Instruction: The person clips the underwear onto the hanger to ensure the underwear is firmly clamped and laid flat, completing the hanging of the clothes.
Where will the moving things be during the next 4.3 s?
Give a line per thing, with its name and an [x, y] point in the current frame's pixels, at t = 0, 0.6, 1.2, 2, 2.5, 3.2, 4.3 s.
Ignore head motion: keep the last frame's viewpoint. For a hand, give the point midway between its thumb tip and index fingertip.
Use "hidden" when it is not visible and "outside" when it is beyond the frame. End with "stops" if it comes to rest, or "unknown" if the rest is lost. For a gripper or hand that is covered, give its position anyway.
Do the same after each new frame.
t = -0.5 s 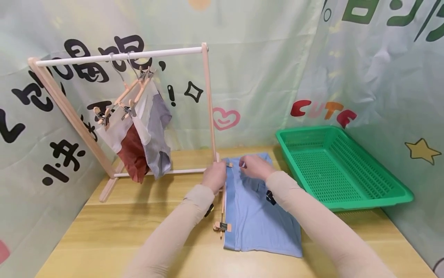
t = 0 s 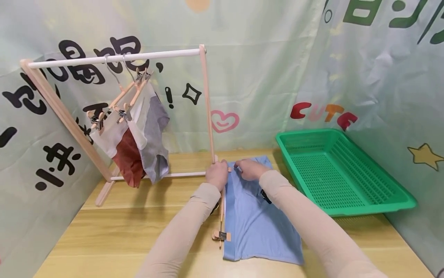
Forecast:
wooden clip hanger: [222, 207] [231, 215] [228, 215] [225, 214] stops
left hand: [228, 169] [221, 180] [216, 180] [212, 180] [212, 177] stops
right hand: [241, 171] [237, 174] [226, 175] [226, 166] stops

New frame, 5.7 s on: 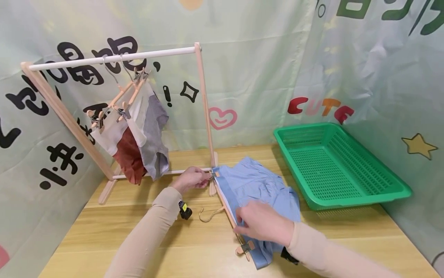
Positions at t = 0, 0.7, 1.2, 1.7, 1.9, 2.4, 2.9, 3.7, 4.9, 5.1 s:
light blue boxer briefs: [258, 197] [260, 203] [261, 204] [260, 202] [261, 200] [262, 198] [263, 196] [252, 208] [235, 203] [230, 198]
wooden clip hanger: [226, 208] [226, 209] [226, 209] [226, 206] [226, 202] [229, 199] [231, 194] [229, 183] [224, 152] [221, 146]
left hand: [214, 179] [214, 179] [216, 179] [216, 176] [216, 173] [211, 168] [195, 172] [169, 197] [100, 158] [93, 153]
right hand: [242, 231] [247, 255] [241, 255] [243, 237] [245, 234] [249, 230] [251, 228] [253, 219] [252, 184] [250, 175]

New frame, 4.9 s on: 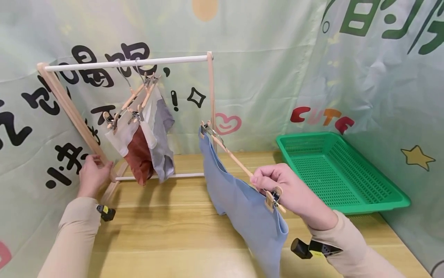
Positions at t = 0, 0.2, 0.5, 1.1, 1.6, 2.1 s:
light blue boxer briefs: [243, 207] [238, 202] [234, 189] [211, 168] [192, 155] [175, 152]
wooden clip hanger: [232, 157] [230, 151] [224, 140] [204, 118] [185, 101] [177, 91]
left hand: [106, 159] [99, 154] [92, 149] stops
right hand: [259, 188] [258, 180] [253, 168] [224, 145] [191, 129] [173, 114]

